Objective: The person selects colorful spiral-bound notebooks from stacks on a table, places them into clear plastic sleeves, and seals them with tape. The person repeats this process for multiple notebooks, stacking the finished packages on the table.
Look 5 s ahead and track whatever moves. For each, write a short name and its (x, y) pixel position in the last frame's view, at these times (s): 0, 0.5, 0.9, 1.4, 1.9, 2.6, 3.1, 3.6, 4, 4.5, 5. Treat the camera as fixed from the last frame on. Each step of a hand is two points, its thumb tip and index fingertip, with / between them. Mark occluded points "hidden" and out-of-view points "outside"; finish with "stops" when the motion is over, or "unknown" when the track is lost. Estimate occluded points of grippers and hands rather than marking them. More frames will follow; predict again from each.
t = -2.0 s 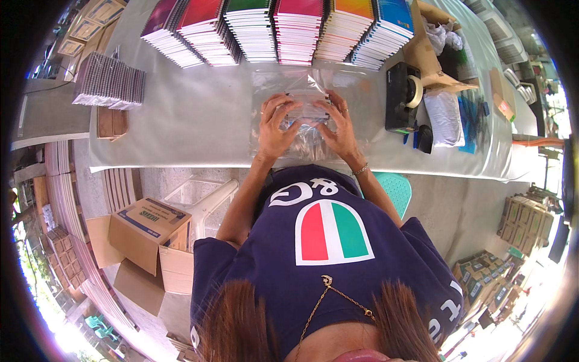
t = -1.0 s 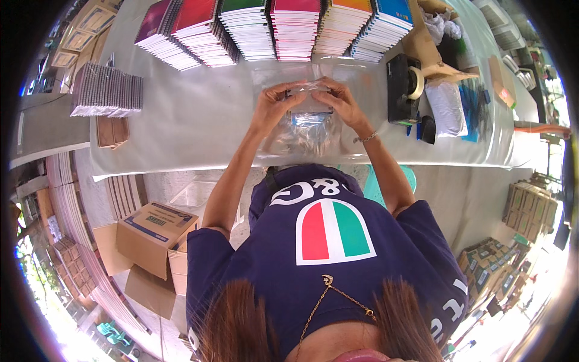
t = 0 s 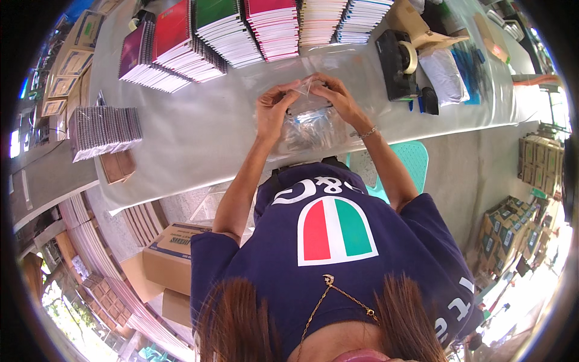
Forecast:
strip of clear tape: hidden hidden hidden hidden hidden hidden (417, 87) (417, 124) (318, 104) (311, 103) (310, 103)
left hand: (296, 94)/(297, 84) (297, 100)/(302, 93) (299, 101)/(302, 95) (301, 104)/(304, 97) (300, 112)/(301, 95) (300, 113)/(303, 113) (296, 113)/(302, 112) (303, 114)/(306, 113) (307, 114)/(308, 113) (310, 114)/(307, 112) (310, 120)/(314, 87)
right hand: (310, 91)/(305, 85) (310, 115)/(305, 89) (308, 114)/(306, 94) (307, 113)/(306, 92) (309, 113)/(307, 100) (414, 85)/(416, 83) (422, 92)/(417, 93) (412, 116)/(413, 119) (327, 101)/(328, 110) (317, 100)/(323, 109) (318, 101)/(327, 114)

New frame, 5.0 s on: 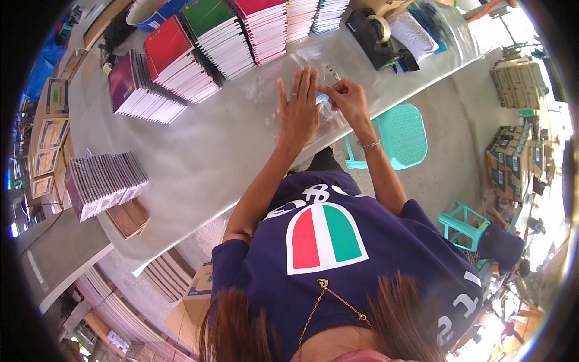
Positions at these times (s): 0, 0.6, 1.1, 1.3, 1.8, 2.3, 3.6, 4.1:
bundle of spiral notebooks in clear plastic sleeve: (315, 89) (313, 88) (313, 69) (307, 75) (311, 80) (318, 87) (318, 92) (322, 88)
left hand: (318, 106)/(315, 73) (322, 105)/(314, 68) (311, 85)/(280, 51) (302, 104)/(278, 82) (303, 101)/(301, 88) (312, 101)/(311, 93) (320, 96)/(313, 90) (312, 107)/(293, 95)
right hand: (321, 86)/(332, 96) (317, 95)/(336, 96) (323, 88)/(306, 77) (321, 89)/(309, 53) (332, 75)/(323, 66) (327, 50)/(324, 39) (334, 91)/(329, 81) (343, 83)/(334, 53)

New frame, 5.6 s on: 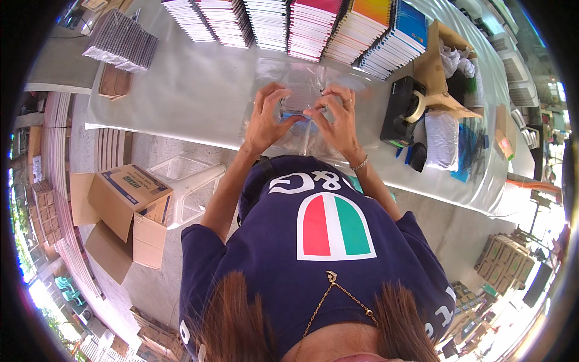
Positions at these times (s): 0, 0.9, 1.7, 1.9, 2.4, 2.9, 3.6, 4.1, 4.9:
left hand: (300, 118)/(288, 90) (293, 114)/(290, 98) (298, 113)/(301, 101) (300, 114)/(302, 98) (301, 110)/(300, 101) (301, 101)/(299, 94) (303, 87)/(297, 71) (304, 90)/(301, 78) (306, 82)/(311, 75)
right hand: (310, 115)/(316, 99) (314, 123)/(319, 99) (312, 117)/(315, 104) (310, 121)/(315, 101) (308, 108)/(312, 102) (310, 102)/(313, 92) (311, 89)/(306, 81) (312, 84)/(308, 83) (308, 92)/(307, 82)

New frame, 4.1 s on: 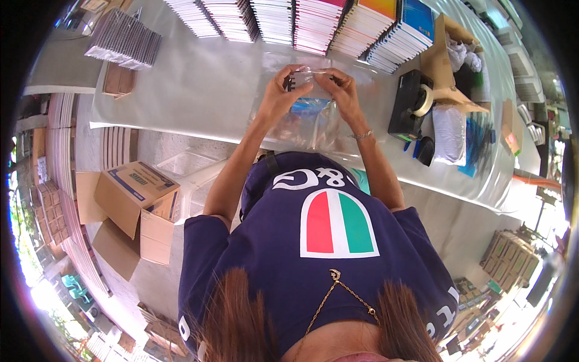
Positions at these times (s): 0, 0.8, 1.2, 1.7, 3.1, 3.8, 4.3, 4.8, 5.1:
strip of clear tape: hidden hidden hidden hidden hidden hidden (416, 136) (389, 160) (318, 105)
left hand: (311, 83)/(308, 72) (313, 75)/(318, 68) (309, 86)/(310, 72) (305, 90)/(307, 80) (298, 103)/(307, 93) (301, 103)/(302, 100) (299, 102)/(299, 103) (301, 105)/(304, 106) (301, 108)/(304, 108)
right hand: (319, 77)/(315, 77) (315, 86)/(314, 76) (316, 86)/(313, 79) (315, 94)/(312, 84) (312, 107)/(312, 95) (417, 128)/(415, 130) (417, 145)/(413, 146) (393, 152)/(390, 155) (330, 109)/(324, 118)

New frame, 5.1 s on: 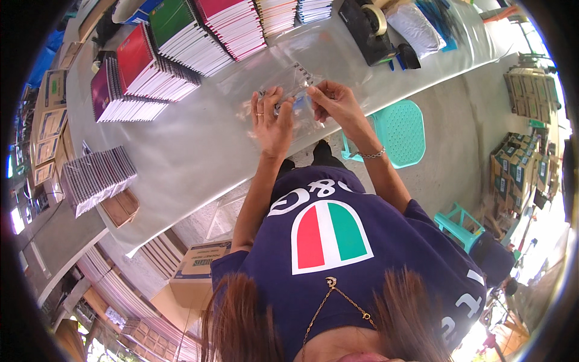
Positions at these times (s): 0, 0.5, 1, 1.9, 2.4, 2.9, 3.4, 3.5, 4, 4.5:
bundle of spiral notebooks in clear plastic sleeve: (288, 91) (287, 93) (286, 93) (287, 93) (286, 91) (297, 116) (113, 181) (76, 200) (64, 192) (64, 197)
strip of clear tape: (299, 92) (286, 97) (285, 97) hidden hidden hidden hidden hidden hidden hidden
left hand: (286, 105)/(289, 103) (287, 108)/(291, 107) (292, 115)/(281, 78) (294, 118)/(277, 78) (274, 104)/(255, 84) (277, 130)/(282, 123) (124, 204)/(117, 187) (86, 222)/(81, 204) (65, 209)/(62, 197) (62, 214)/(63, 200)
right hand: (311, 87)/(313, 98) (291, 91)/(299, 99) (292, 92)/(303, 102) (297, 105)/(319, 90) (312, 86)/(311, 61) (312, 115)/(309, 93) (141, 183)/(126, 131) (98, 203)/(83, 149) (73, 207)/(57, 181) (85, 207)/(58, 183)

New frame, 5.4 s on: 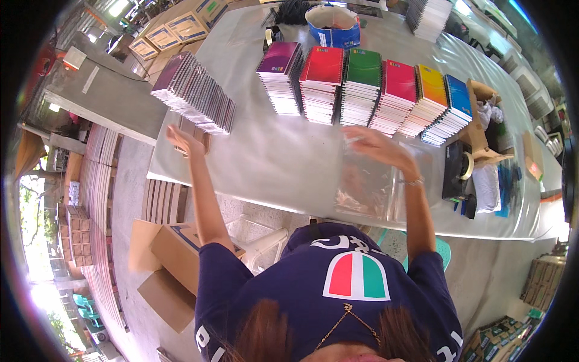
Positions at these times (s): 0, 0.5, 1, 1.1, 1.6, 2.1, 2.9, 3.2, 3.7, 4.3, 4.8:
left hand: (172, 124)/(168, 127) (274, 194)/(262, 189) (280, 194)/(268, 188) (268, 182)/(254, 175) (237, 87)/(218, 82) (228, 71)/(211, 74) (210, 71)/(211, 63) (210, 72)/(211, 64) (210, 72)/(210, 64) (207, 71)/(207, 63) (205, 76)/(205, 69)
right hand: (351, 146)/(343, 132) (464, 169)/(456, 157) (415, 179)/(411, 171) (422, 194)/(419, 188) (438, 223)/(438, 218) (441, 210)/(441, 206) unknown

